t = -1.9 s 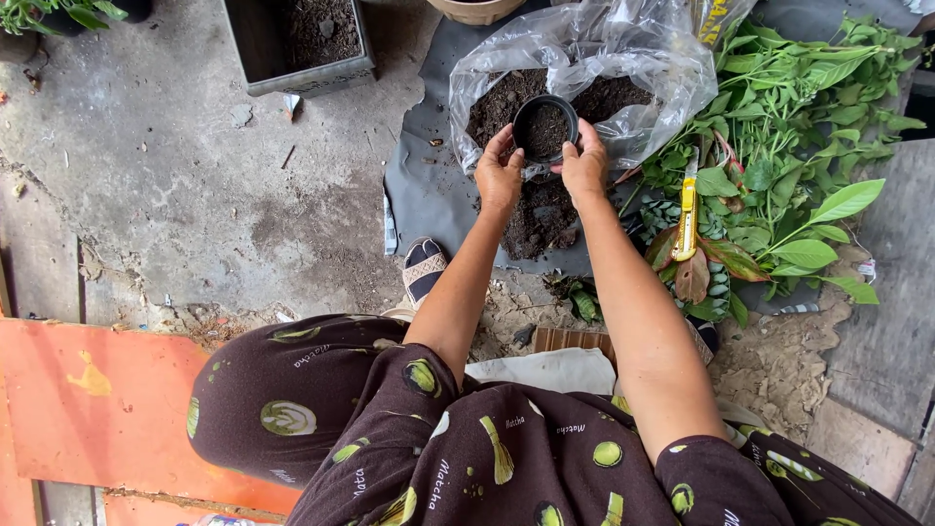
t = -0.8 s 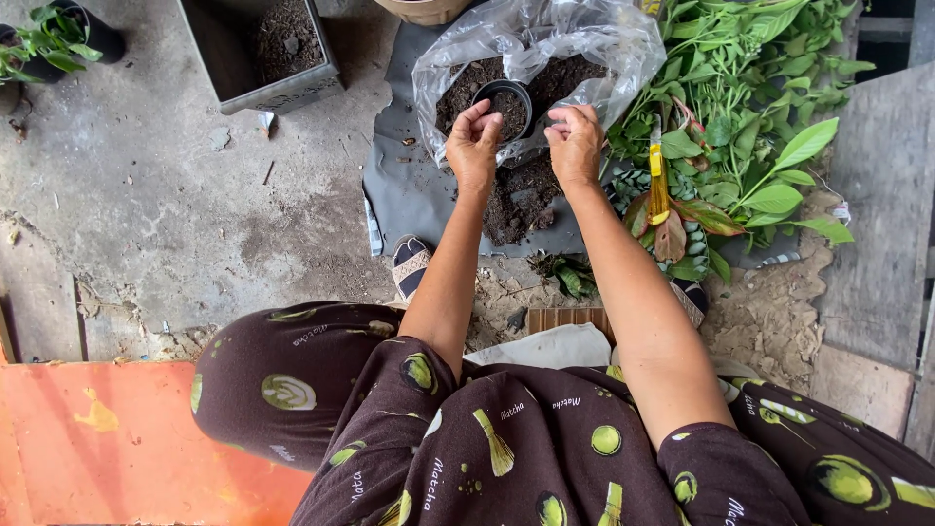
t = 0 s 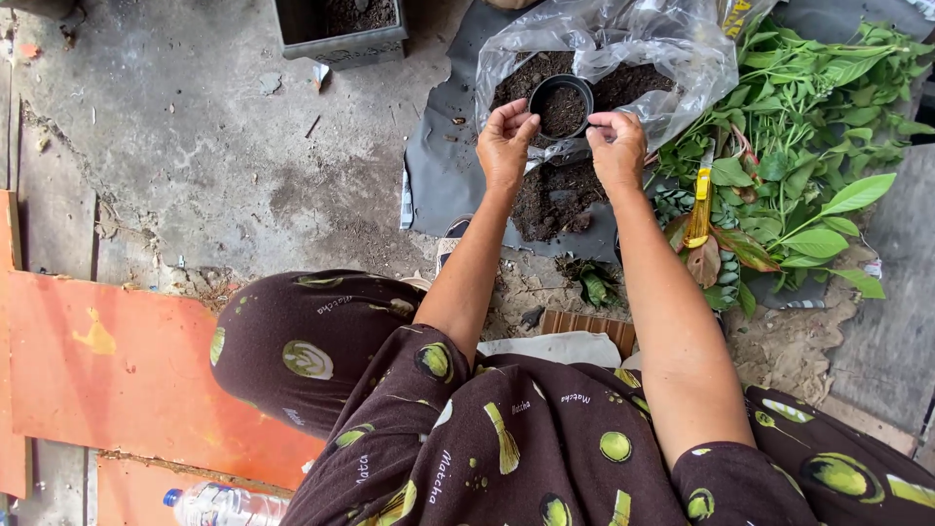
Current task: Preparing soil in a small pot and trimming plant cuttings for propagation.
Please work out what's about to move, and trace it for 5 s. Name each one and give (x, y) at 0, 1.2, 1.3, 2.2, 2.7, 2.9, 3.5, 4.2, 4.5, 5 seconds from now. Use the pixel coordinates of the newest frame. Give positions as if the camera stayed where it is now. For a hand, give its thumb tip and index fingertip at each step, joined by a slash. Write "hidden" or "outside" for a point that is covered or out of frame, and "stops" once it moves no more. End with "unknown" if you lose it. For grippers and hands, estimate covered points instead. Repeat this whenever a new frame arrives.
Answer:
long-stemmed cutting with broad glossy leaves: (823, 231) (823, 231) (823, 231) (823, 231) (818, 229) (823, 223) (854, 208) (796, 180) (807, 149) (786, 116)
left hand: (535, 116)/(525, 100) (669, 143)/(673, 132) (680, 151)/(686, 142) (762, 227)/(763, 211) (777, 251)/(775, 233) (776, 247)/(771, 236) (773, 239)/(770, 226) (753, 178)/(748, 173) (757, 157)/(751, 152) (737, 121)/(729, 115)
right hand: (589, 130)/(591, 118) (769, 171)/(779, 162) (789, 183)/(800, 174) (824, 228)/(825, 228) (834, 216)/(838, 215) (838, 209)/(840, 208) (875, 205)/(876, 202) (838, 236)/(841, 231) (827, 234)/(827, 223) (785, 215)/(783, 198)

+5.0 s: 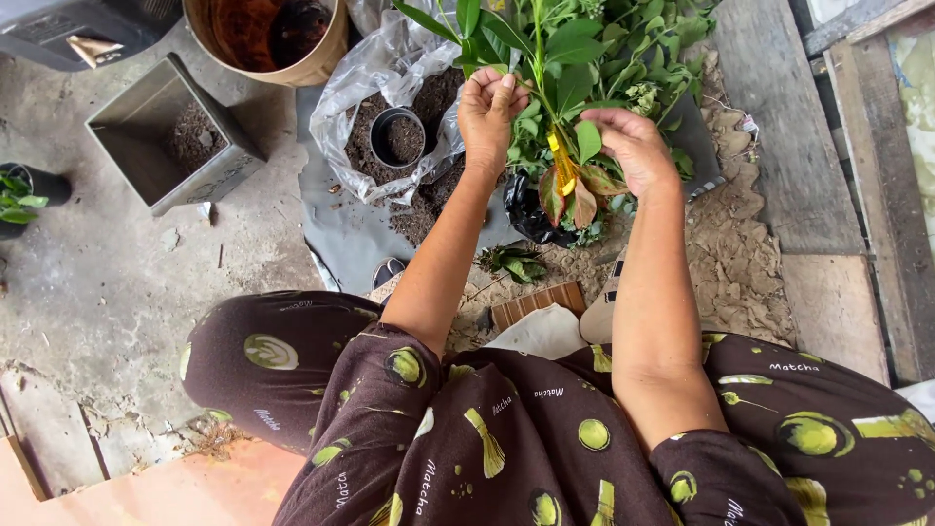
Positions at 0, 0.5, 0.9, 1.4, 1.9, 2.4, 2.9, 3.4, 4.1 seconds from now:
long-stemmed cutting with broad glossy leaves: (541, 53) (509, 67) (499, 70) (506, 73) (501, 82) (495, 75) (494, 70) (501, 67) (549, 84)
left hand: (507, 76)/(501, 75) (484, 86)/(483, 85) (477, 90)/(478, 84) (510, 117)/(504, 93) (507, 115)/(499, 98) (500, 109)/(491, 89) (502, 113)/(494, 107) (507, 110)/(498, 87) (535, 108)/(531, 96)
right hand: (592, 127)/(586, 114) (541, 147)/(540, 133) (529, 148)/(529, 135) (532, 136)/(530, 130) (522, 145)/(520, 128) (570, 99)/(572, 90) (533, 84)/(537, 71) (545, 79)/(558, 55) (585, 107)/(590, 91)

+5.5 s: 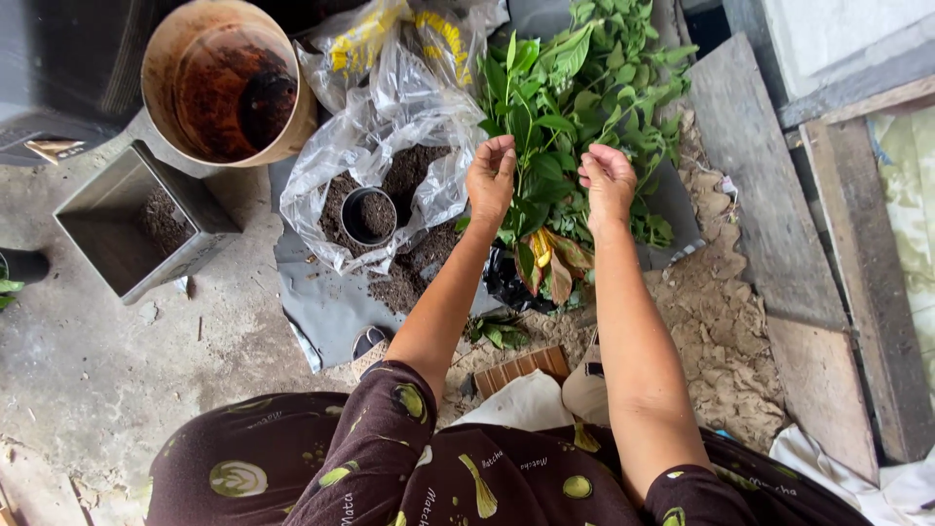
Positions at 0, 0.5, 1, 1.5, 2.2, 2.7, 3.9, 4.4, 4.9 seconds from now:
branched cutting with broad green leaves: (562, 56) (562, 56) (550, 70) (543, 81) (551, 80) (560, 80) (546, 120) (463, 181) (435, 214)
left hand: (511, 151)/(509, 140) (505, 123)/(503, 112) (500, 129)/(501, 113) (504, 125)/(507, 118) (501, 135)/(505, 127) (501, 138)/(486, 127) (495, 189)/(489, 165) (481, 218)/(480, 211) (464, 232)/(461, 228)
right hand: (586, 156)/(591, 147) (584, 97)/(596, 90) (570, 90)/(576, 84) (562, 118)/(562, 111) (581, 118)/(582, 114) (558, 90)/(557, 84) (643, 194)/(638, 176) (555, 232)/(551, 219) (541, 234)/(546, 230)

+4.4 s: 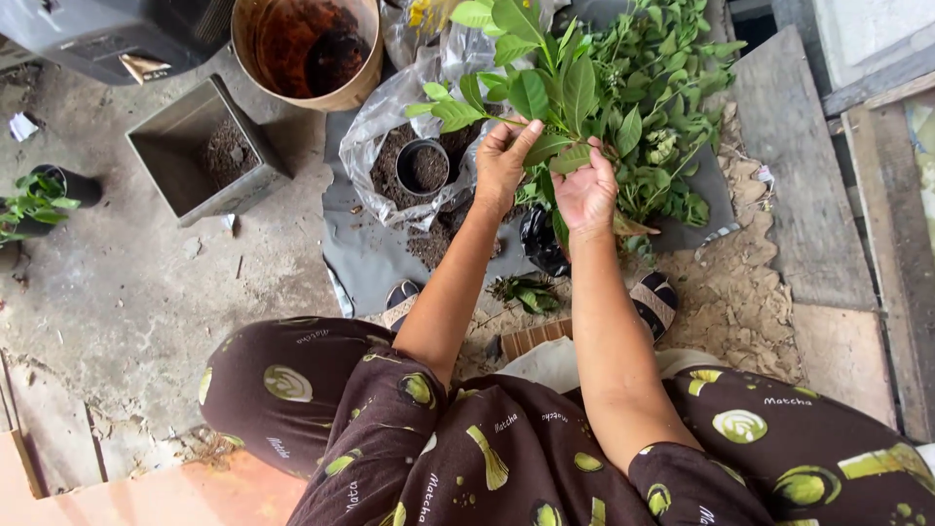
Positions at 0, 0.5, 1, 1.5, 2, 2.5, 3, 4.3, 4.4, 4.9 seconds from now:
long-stemmed cutting with broad glossy leaves: (571, 129) (571, 129) (571, 129) hidden hidden hidden hidden (605, 111) (608, 106) (641, 94)
branched cutting with broad green leaves: (523, 91) (490, 128) (487, 120) (566, 106) (549, 104) (525, 110) (512, 105) (480, 96) stops
left hand: (535, 126)/(533, 122) (515, 144)/(512, 142) (516, 141)/(513, 138) (491, 134)/(499, 129) (530, 152)/(523, 137) (522, 162)/(524, 160) (518, 163)/(514, 163) (492, 150)/(488, 146) stops
right hand: (597, 150)/(594, 140) (581, 160)/(584, 161) (549, 174)/(553, 164) (556, 167)/(554, 159) (544, 175)/(540, 169) (537, 184)/(534, 176) (576, 158)/(576, 156) (596, 158)/(603, 162) (592, 160)/(592, 159) (593, 152)/(611, 133)

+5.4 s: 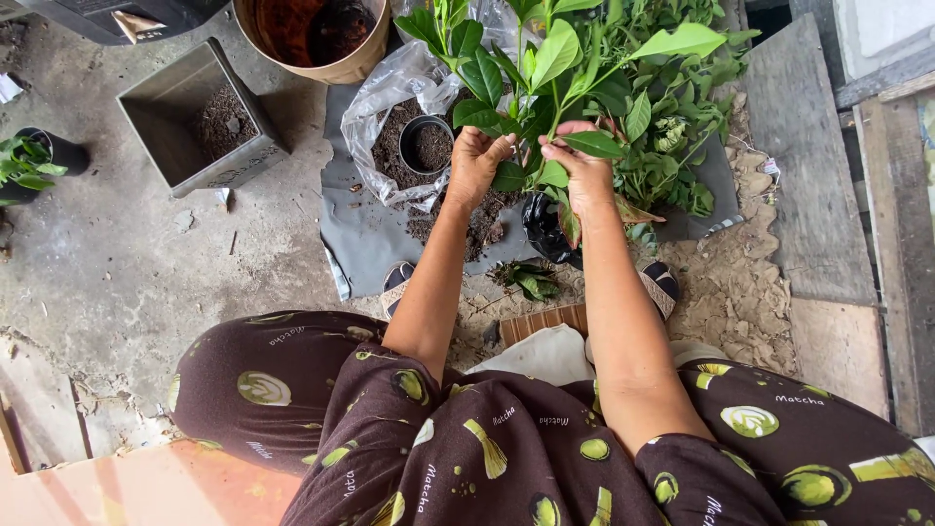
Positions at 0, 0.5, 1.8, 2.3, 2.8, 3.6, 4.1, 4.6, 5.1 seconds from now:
long-stemmed cutting with broad glossy leaves: (584, 85) (554, 104) (578, 102) (581, 110) (570, 100) stops
branched cutting with broad green leaves: (494, 70) (478, 76) (514, 77) (519, 81) (506, 75) (494, 75) stops
bunch of thin stems with small wilted leaves: (681, 105) (681, 105) (681, 105) (686, 122) (699, 102) (740, 94) stops
left hand: (511, 136)/(503, 125) (512, 147)/(505, 119) (534, 137)/(529, 128) (534, 143)/(530, 135) (524, 135)/(518, 128) stops
right hand: (544, 149)/(559, 131) (530, 157)/(541, 140) (652, 190)/(661, 188) (617, 195)/(626, 195) (636, 176)/(645, 178) (684, 176)/(692, 164) stops

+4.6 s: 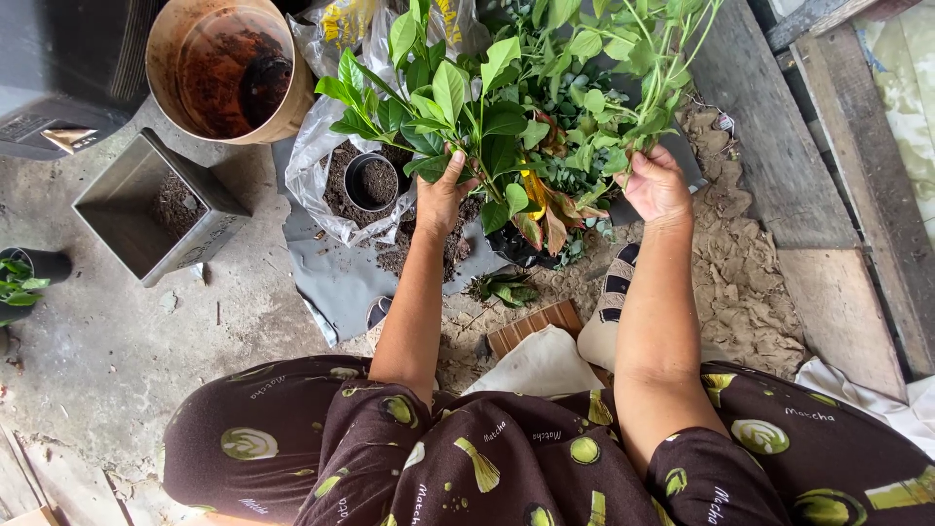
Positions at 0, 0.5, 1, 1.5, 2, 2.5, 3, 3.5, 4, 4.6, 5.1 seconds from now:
yellow utility knife: (530, 190) (530, 190) (530, 190) (530, 190) (530, 190) (530, 190) (530, 190) (533, 163) (563, 117) (628, 88) (617, 123)
long-stemmed cutting with broad glossy leaves: (494, 108) (495, 108) (500, 108) (511, 99) (594, 92) (657, 93) (637, 82) stops
branched cutting with broad green leaves: (415, 99) (416, 98) (419, 97) (440, 91) (534, 66) (622, 75) (604, 55) stops
bunch of thin stems with small wilted leaves: (650, 76) (651, 77) (697, 64) stops
left hand: (460, 154)/(457, 147) (460, 153)/(457, 143) (463, 151)/(458, 140) (479, 144)/(476, 132) (540, 119)/(536, 116) (519, 146)/(515, 135) (515, 161)/(512, 153) (509, 158)/(512, 156) (505, 150)/(509, 147) (514, 145)/(509, 137) (513, 149)/(501, 148)
right hand: (637, 156)/(634, 143) (637, 155)/(635, 146) (661, 160)/(684, 156) (532, 200)/(528, 185) (581, 177)/(579, 172) (637, 157)/(638, 154) (594, 139)/(604, 135) (531, 181)/(547, 174) (578, 150)/(584, 145) (606, 119)/(622, 102) (535, 144)/(561, 109)

